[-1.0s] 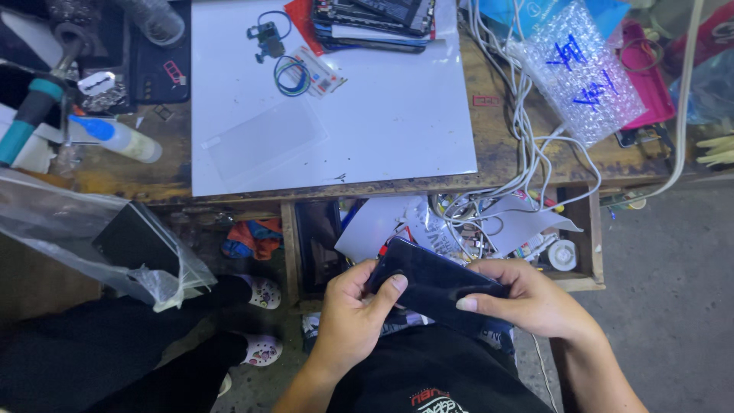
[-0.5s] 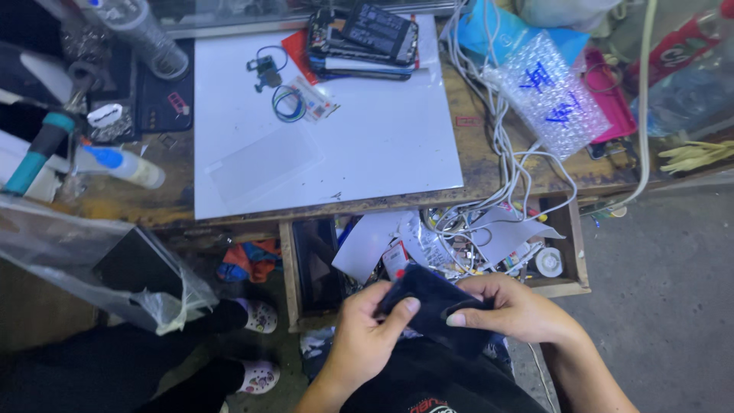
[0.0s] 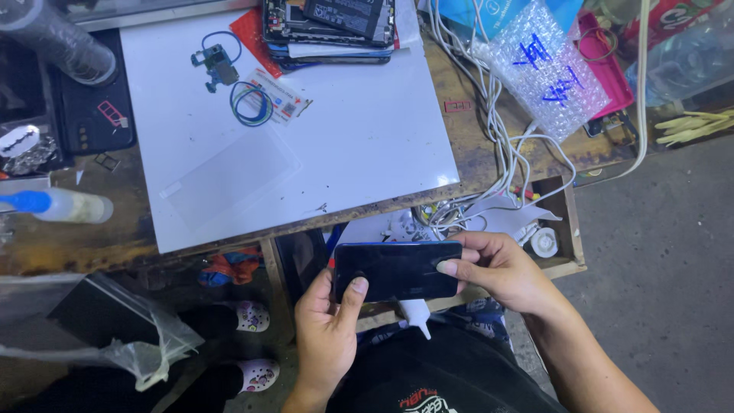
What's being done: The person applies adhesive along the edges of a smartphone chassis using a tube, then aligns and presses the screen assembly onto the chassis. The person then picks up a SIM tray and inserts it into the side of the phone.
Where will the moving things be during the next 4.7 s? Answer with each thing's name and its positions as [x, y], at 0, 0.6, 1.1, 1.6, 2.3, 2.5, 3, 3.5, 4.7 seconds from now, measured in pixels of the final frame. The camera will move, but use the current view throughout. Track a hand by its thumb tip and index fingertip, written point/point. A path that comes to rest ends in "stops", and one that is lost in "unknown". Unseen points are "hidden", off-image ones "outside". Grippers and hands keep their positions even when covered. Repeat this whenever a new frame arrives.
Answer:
blue smartphone with black screen: [398, 271] [409, 281] [487, 246] [512, 248] [556, 239] [550, 246] [565, 250] [624, 257] [490, 168]
white adhesive tube: [414, 309] [414, 309] [414, 309] [404, 290] [385, 281] [381, 297] [414, 283] stops
white paper sheet: [369, 231] [369, 231] [369, 231] [369, 231] [369, 231] [369, 231] [389, 247] [540, 250] outside
creased grayish-white paper piece: [505, 216] [505, 216] [505, 216] [505, 216] [505, 216] [505, 216] [505, 216] [506, 216] outside
left hand: [361, 281]/[364, 268] [389, 283]/[384, 280] [401, 341]/[378, 326] [412, 334]/[396, 350] [357, 312]/[342, 313] [338, 325]/[327, 322] [371, 256]/[356, 238] [502, 252]/[505, 244] outside
right hand: [446, 270]/[435, 259] [425, 287]/[414, 287] [496, 251]/[480, 241] [518, 253]/[502, 234] [563, 248]/[547, 227] [553, 249]/[538, 231] [569, 254]/[555, 238] [633, 263]/[615, 251] [492, 173]/[480, 157]

